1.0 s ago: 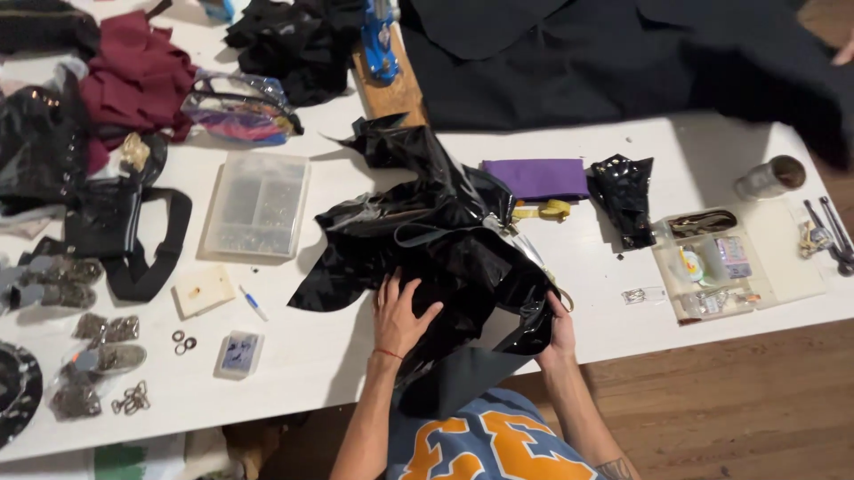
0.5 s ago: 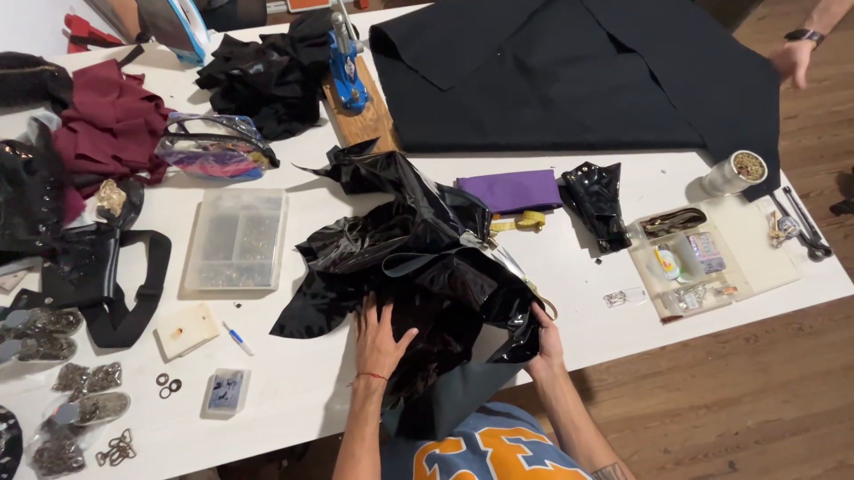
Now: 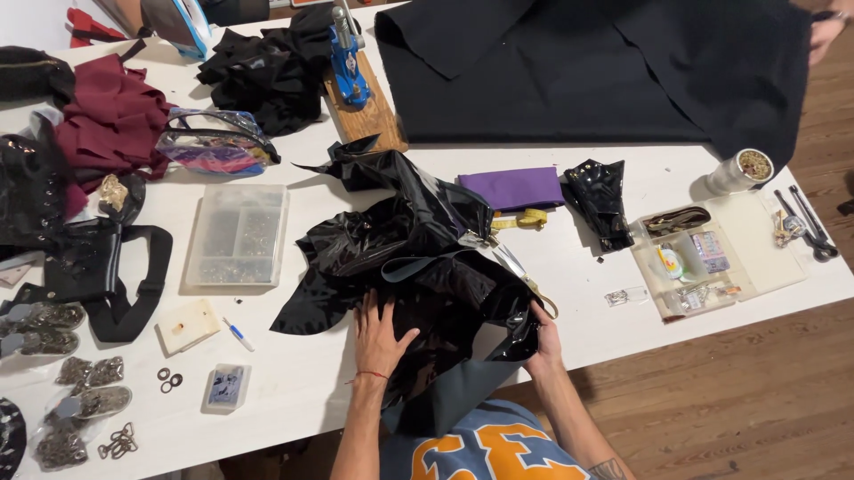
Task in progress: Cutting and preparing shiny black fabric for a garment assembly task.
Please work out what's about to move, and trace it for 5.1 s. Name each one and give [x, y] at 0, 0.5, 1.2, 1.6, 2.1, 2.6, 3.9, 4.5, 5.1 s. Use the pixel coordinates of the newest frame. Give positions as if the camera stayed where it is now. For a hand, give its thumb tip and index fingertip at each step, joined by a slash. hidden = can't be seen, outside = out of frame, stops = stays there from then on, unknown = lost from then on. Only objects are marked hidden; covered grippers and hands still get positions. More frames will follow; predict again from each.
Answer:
large shiny black fabric: [420, 273] [418, 273] [414, 279] [406, 228] [412, 233] [410, 254] [445, 248] [444, 248] [435, 256]
left hand: [417, 331]/[389, 294] [417, 328]/[389, 292] [385, 303]/[384, 295] [312, 223]/[318, 214] [401, 233]/[400, 212] [399, 358]/[407, 340] [341, 374]/[347, 358] [303, 417]/[284, 412] [262, 399]/[228, 389]
right hand: [532, 300]/[522, 299] [530, 299]/[520, 297] [494, 322]/[485, 283] [516, 235]/[503, 239] [493, 299]/[489, 288] [521, 250]/[524, 254] [586, 247]/[586, 231] [578, 267]/[589, 243] [469, 370]/[450, 325]

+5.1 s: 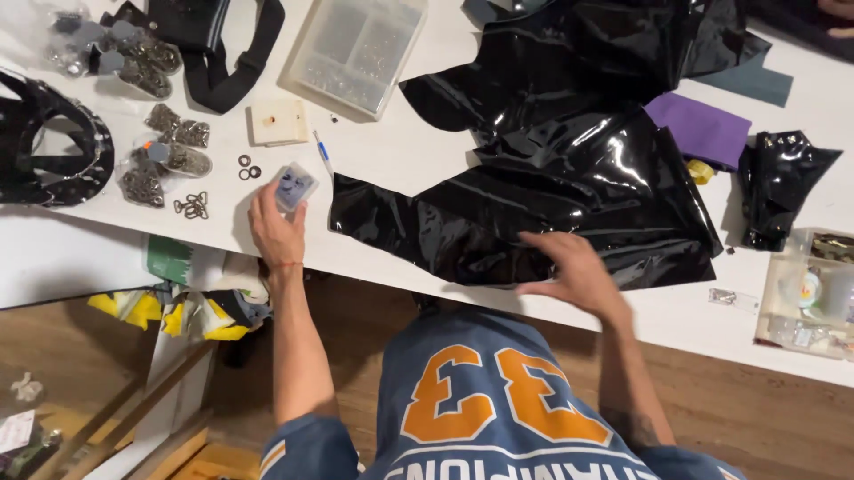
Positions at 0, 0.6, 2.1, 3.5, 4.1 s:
large shiny black fabric: [560, 147] [556, 161] [556, 99] [536, 118] [539, 132]
small clear plastic box with dark pieces: [292, 187] [261, 157] [295, 142] stops
left hand: [308, 199]/[281, 173] [352, 174]/[343, 156] [514, 145]/[538, 55] [541, 72]/[547, 28] [435, 239]/[412, 199]
right hand: [526, 280]/[531, 228] [463, 249]/[465, 228] [681, 53]/outside [674, 121]/[722, 54] [646, 197]/[684, 171]

